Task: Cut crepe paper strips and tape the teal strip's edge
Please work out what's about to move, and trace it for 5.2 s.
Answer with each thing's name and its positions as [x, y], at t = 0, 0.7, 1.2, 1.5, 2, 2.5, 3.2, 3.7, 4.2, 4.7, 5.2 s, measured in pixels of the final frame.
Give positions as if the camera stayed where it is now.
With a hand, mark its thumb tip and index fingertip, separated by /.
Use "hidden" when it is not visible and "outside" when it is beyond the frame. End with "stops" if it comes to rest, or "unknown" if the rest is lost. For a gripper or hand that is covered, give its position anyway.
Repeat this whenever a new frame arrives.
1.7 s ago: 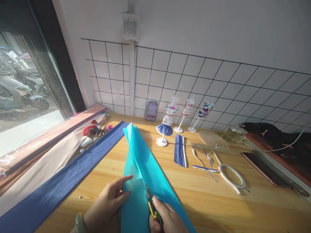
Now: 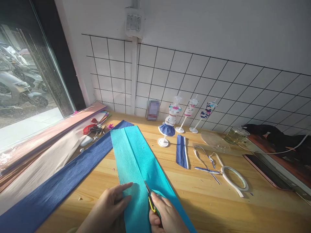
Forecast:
teal crepe paper sheet: [142, 177] [142, 177] [141, 176] [141, 176] [140, 176] [140, 176] [138, 175] [137, 174] stops
yellow-green thread snips: [151, 199] [149, 193] [148, 192] [148, 191] [146, 185] [145, 183] [145, 184] [142, 179] [142, 178] [141, 176] [141, 175]
left hand: [133, 197]/[135, 186] [135, 197]/[136, 185] [133, 196]/[135, 185] [132, 195]/[134, 185] [132, 195]/[135, 185] [132, 196]/[134, 186] [131, 170]/[130, 169] stops
right hand: [149, 190]/[149, 204] [150, 184]/[149, 201] [150, 185]/[148, 199] [148, 182]/[147, 198] [147, 177]/[146, 189] [146, 177]/[145, 187] [146, 177]/[145, 189] [144, 172]/[143, 183] [143, 172]/[143, 182] [142, 169]/[142, 179] [141, 169]/[142, 178]

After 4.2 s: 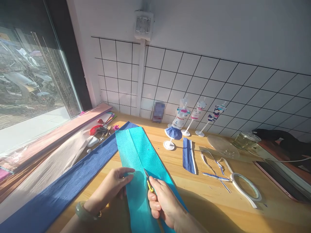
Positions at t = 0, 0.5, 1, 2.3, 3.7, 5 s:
yellow-green thread snips: [149, 183] [148, 180] [148, 179] [146, 172] [144, 166] [141, 161]
right hand: [151, 177]/[150, 187] [150, 173]/[149, 183] [148, 173]/[149, 182] [146, 166]/[147, 175] [144, 161]/[144, 169] [142, 156]/[143, 164]

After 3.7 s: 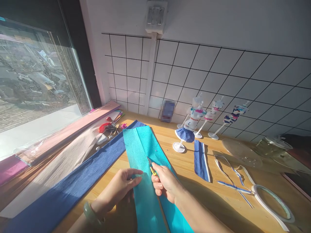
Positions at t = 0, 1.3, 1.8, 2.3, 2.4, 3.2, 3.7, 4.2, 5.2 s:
yellow-green thread snips: [153, 168] [150, 163] [149, 161] [148, 159] [148, 158] [146, 155] [146, 153] [145, 152] [144, 149]
right hand: [152, 163]/[153, 171] [151, 158]/[151, 166] [150, 156]/[150, 163] [149, 154]/[149, 161] [148, 154]/[149, 160] [146, 150]/[144, 157] [144, 149]/[142, 153] [144, 149]/[142, 151] [142, 145]/[141, 147]

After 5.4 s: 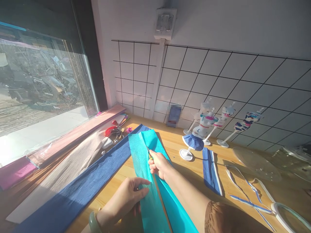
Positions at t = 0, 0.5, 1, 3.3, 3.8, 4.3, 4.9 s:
teal crepe paper sheet: [153, 184] [157, 190] [168, 199] outside outside outside outside
yellow-green thread snips: [150, 155] [157, 162] [225, 225] [224, 231] [201, 223] [191, 219] [186, 217]
left hand: [150, 187]/[149, 182] [152, 188]/[149, 183] [157, 194]/[151, 183] outside unknown
right hand: [148, 151]/[146, 153] [155, 156]/[152, 163] [216, 232]/[217, 228] [230, 231]/outside [205, 210]/outside [194, 206]/outside [187, 205]/outside

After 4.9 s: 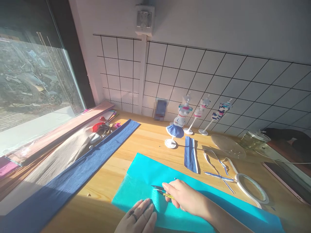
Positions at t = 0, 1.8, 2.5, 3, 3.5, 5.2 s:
teal crepe paper sheet: [171, 208] [167, 211] [166, 212] [167, 215] [167, 215] [164, 214]
yellow-green thread snips: [163, 191] hidden [154, 189] [148, 187] [148, 188] [138, 181]

